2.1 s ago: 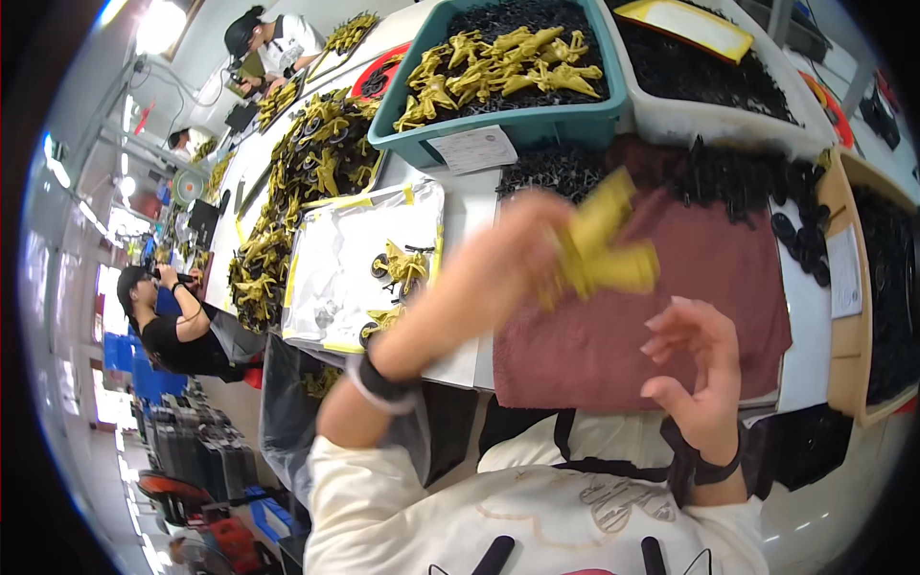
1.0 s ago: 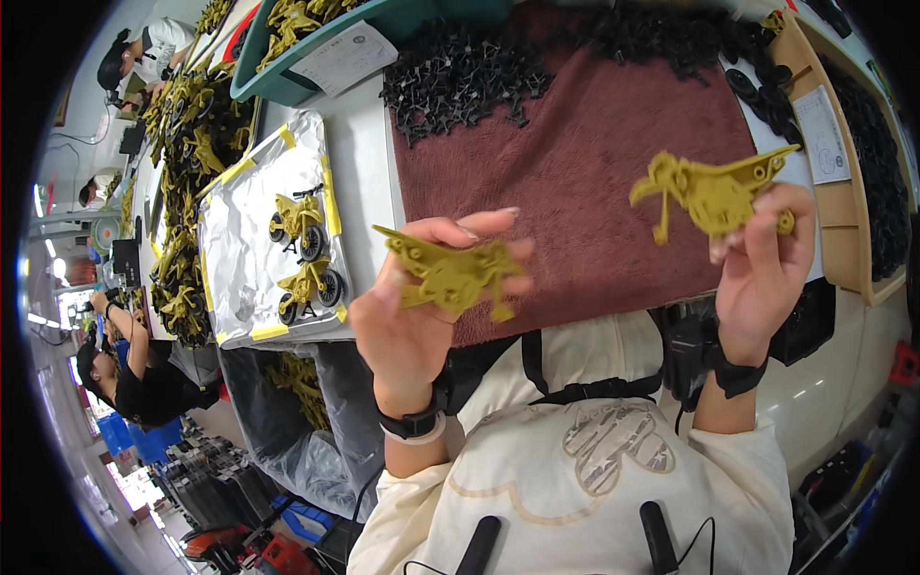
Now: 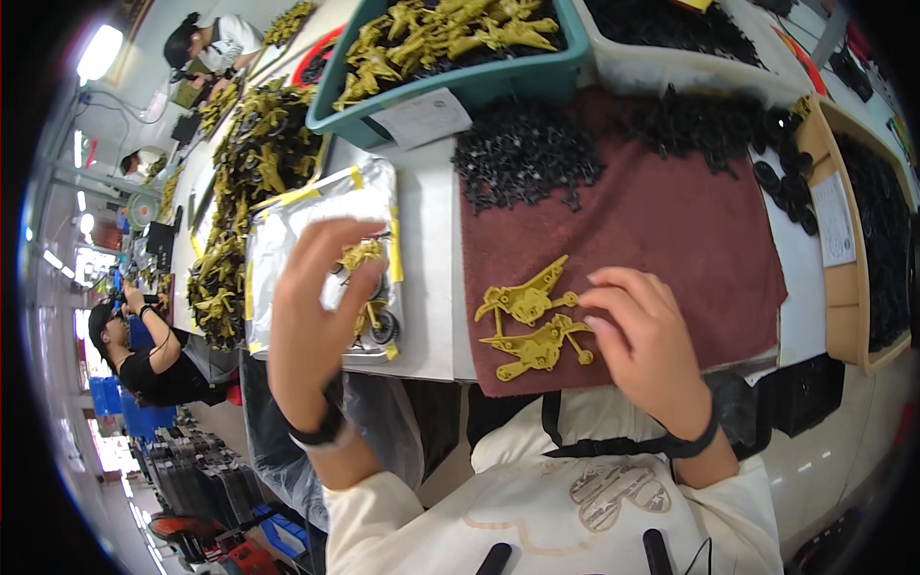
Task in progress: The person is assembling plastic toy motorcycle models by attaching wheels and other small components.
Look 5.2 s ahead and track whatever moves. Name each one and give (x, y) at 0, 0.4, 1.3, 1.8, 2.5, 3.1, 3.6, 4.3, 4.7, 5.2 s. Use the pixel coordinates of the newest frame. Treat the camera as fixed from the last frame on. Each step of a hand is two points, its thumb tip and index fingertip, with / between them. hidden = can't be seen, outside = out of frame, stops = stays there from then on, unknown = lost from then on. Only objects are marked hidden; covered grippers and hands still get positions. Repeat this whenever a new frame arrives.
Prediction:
yellow motorcycle body half: hidden hidden (624, 329) (596, 426) (593, 412) (665, 352) (635, 265) (611, 271) stops
yellow motorcycle body half: hidden hidden (604, 353) (583, 440) (576, 420) (418, 393) (435, 346) (639, 324) (620, 327) (620, 328)
left hand: (374, 265)/(375, 228) (407, 60)/(395, 39) (648, 409)/(618, 318) (616, 472)/(591, 403) (580, 449)/(582, 383) (341, 371)/(412, 333) (361, 378)/(391, 306) (567, 351)/(537, 269) (551, 359)/(535, 271) (358, 78)/(346, 66)
right hand: (599, 325)/(592, 301) (649, 354)/(650, 320) (590, 418)/(616, 356) (609, 462)/(605, 448) (591, 453)/(604, 443) (684, 387)/(713, 369) (661, 281)/(669, 274) (667, 315)/(667, 291) (639, 326)/(645, 297) (666, 333)/(674, 301)

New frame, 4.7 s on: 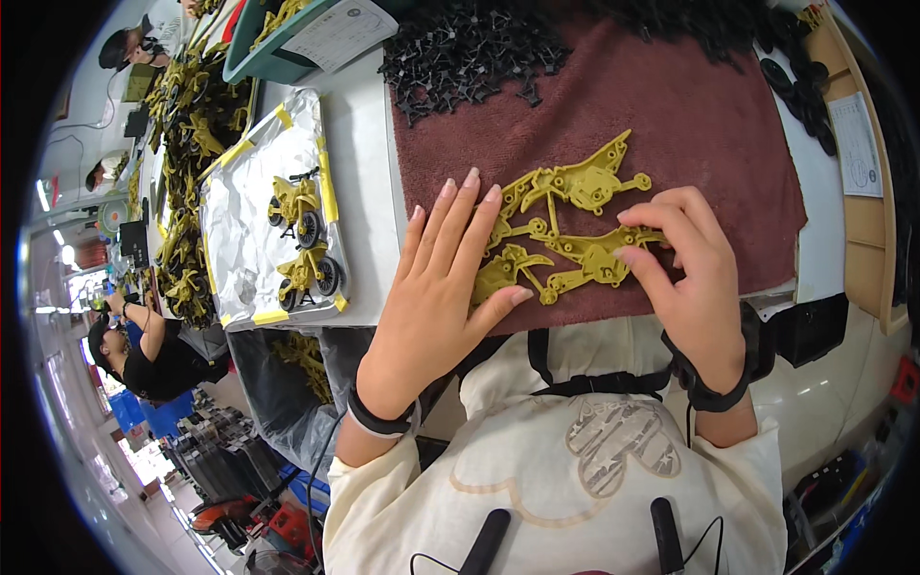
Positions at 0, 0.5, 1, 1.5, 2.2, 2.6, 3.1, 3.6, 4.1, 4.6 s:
yellow motorcycle body half: hidden hidden outside (588, 275) (679, 413) (638, 398) (627, 397) (622, 394) (742, 226) (707, 166)
yellow motorcycle body half: hidden hidden outside (555, 289) (660, 411) (616, 404) (604, 406) (598, 398) (457, 362) (513, 334)
left hand: (523, 298)/(491, 193) (264, 19)/(255, 12) (287, 9)/outside (527, 283)/(538, 139) (648, 471)/(673, 290) (611, 510)/(650, 351) (629, 475)/(618, 381) (633, 450)/(609, 367) (430, 422)/(430, 308) (531, 415)/(466, 329)
right hand: (629, 254)/(635, 218) (664, 264)/(672, 224) (684, 246)/(693, 238) (595, 377)/(568, 362) (662, 441)/(646, 370) (649, 445)/(687, 395) (633, 436)/(633, 425) (625, 431)/(633, 415) (775, 243)/(774, 231) (732, 201)/(755, 164)

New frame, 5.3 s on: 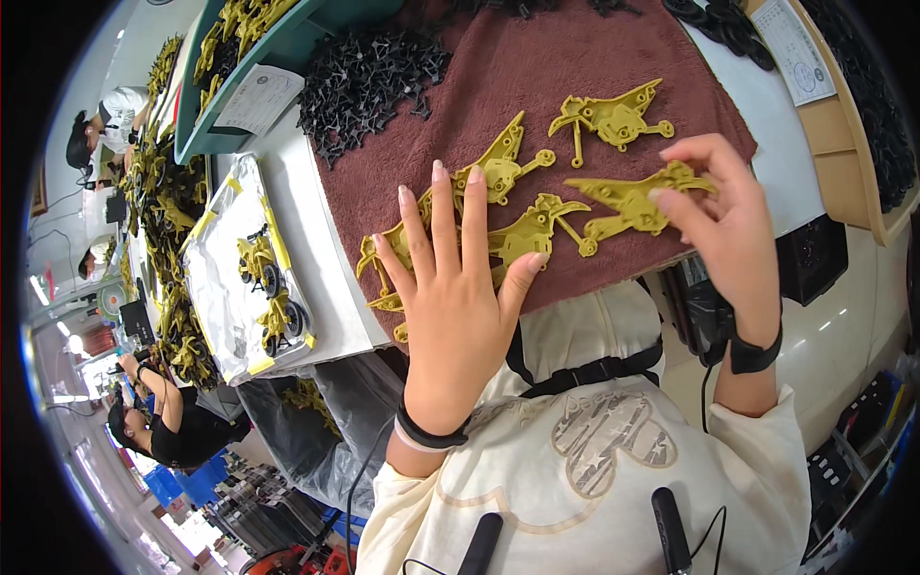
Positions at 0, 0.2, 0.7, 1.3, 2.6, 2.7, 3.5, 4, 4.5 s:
yellow motorcycle body half: hidden hidden hidden (210, 93) (535, 404) (569, 412) (713, 170) (715, 150) (705, 109)
yellow motorcycle body half: hidden hidden hidden (202, 96) (494, 434) (460, 436) (452, 371) (497, 350) (524, 348)
left hand: (531, 255)/(470, 177) (519, 267)/(469, 185) (207, 140)/(208, 109) (210, 111)/(194, 114) (512, 492)/(534, 374) (462, 505)/(513, 375) (440, 464)/(422, 405) (509, 412)/(474, 398) (529, 416)/(501, 386)
right hand: (664, 194)/(670, 162) (644, 197)/(656, 157) (674, 195)/(681, 151) (689, 188)/(690, 162) (567, 446)/(555, 445) (612, 442)/(604, 442) (749, 182)/(755, 174) (731, 178)/(731, 139) (722, 153)/(728, 117)

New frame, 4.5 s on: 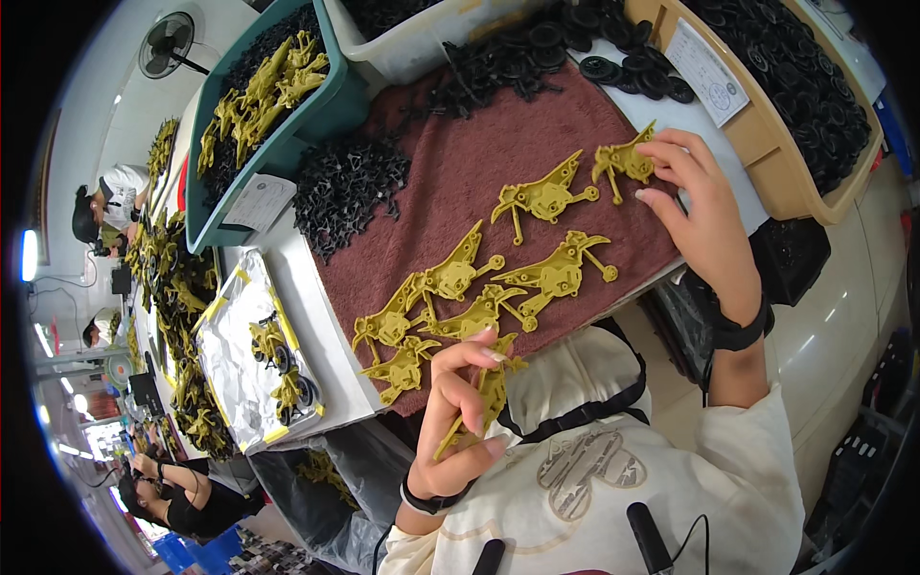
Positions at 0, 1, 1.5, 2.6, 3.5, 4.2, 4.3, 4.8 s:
yellow motorcycle body half: (487, 392) (657, 229) (647, 234) stops
black spoked toy wheel: hidden hidden hidden (533, 299) (638, 279) (627, 275) stops
left hand: (500, 447)/(471, 423) (570, 358)/(558, 285) (541, 201)/(546, 151) (544, 329)/(550, 277) (637, 301)/(636, 250) (590, 323)/(591, 274) (569, 329)/(568, 291) (630, 90)/(643, 71)
right hand: (646, 196)/(645, 162) (674, 217)/(678, 199) (698, 133)/(693, 89) (697, 264)/(698, 222) (694, 267)/(699, 229) (690, 260)/(699, 220) (699, 244)/(708, 201) (702, 168)/(693, 101)

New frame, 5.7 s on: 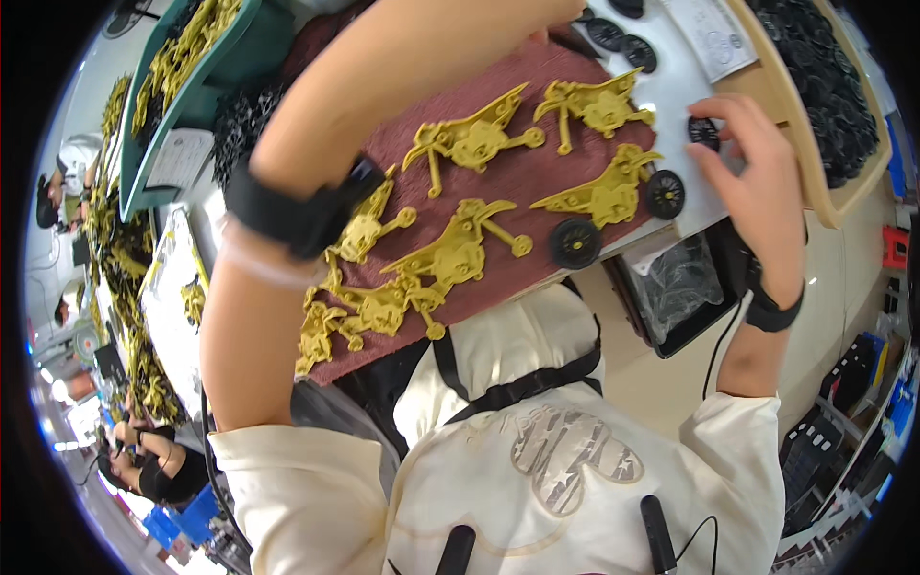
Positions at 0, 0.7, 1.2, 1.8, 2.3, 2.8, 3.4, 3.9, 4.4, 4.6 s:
black spoked toy wheel: (703, 134) (718, 160) (597, 227) (528, 253) (534, 261) (539, 258) (531, 260) stops
black spoked toy wheel: hidden hidden (410, 344) (356, 325) (419, 319) (431, 301) stops
left hand: (572, 3)/(554, 11) (551, 165)/(562, 119) (404, 356)/(427, 311) (365, 341)/(366, 307) (425, 337)/(413, 292) (442, 317)/(431, 279) (233, 421)/(248, 402) (259, 421)/(272, 411) (271, 112)/(280, 109) (389, 32)/(392, 25)
right hand: (703, 147)/(703, 116) (715, 178)/(723, 140) (608, 248)/(609, 199) (542, 281)/(533, 247) (546, 283)/(536, 247) (547, 284)/(539, 245) (530, 419)/(518, 392) (523, 395)/(511, 373) (523, 399)/(506, 371) (548, 371)/(533, 340)

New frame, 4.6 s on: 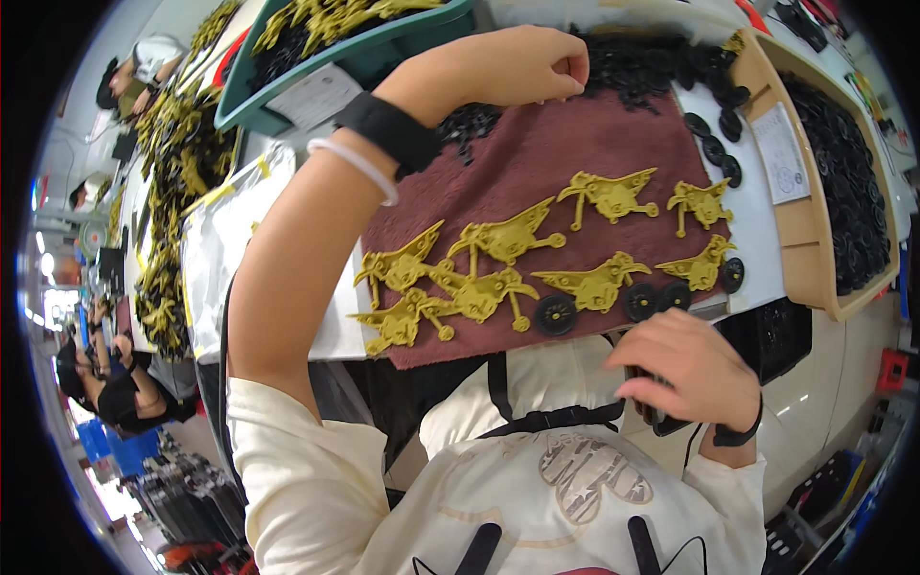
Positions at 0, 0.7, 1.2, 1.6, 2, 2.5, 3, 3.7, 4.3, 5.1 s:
black spoked toy wheel: hidden hidden (675, 124) (451, 336) (433, 337) (455, 336) (417, 350) (390, 329) (449, 348) (506, 324)
black spoked toy wheel: (732, 171) (732, 171) (727, 180) (732, 199) (731, 198) (735, 201) (760, 195) (523, 334) (527, 332) (549, 317)
left hand: (577, 89)/(573, 82) (696, 139)/(711, 123) (676, 160)/(699, 121) (458, 359)/(464, 316) (442, 355)/(445, 316) (464, 354)/(462, 316) (435, 363)/(416, 323) (414, 346)/(389, 305) (468, 375)/(444, 324) (469, 325)/(472, 268)
right hand: (628, 391)/(623, 364) (747, 198)/(736, 164) (733, 187)/(726, 166) (748, 194)/(730, 175) (751, 215)/(734, 179) (748, 208)/(736, 168) (757, 218)/(759, 178) (555, 357)/(532, 319) (562, 352)/(534, 325) (586, 329)/(572, 296)

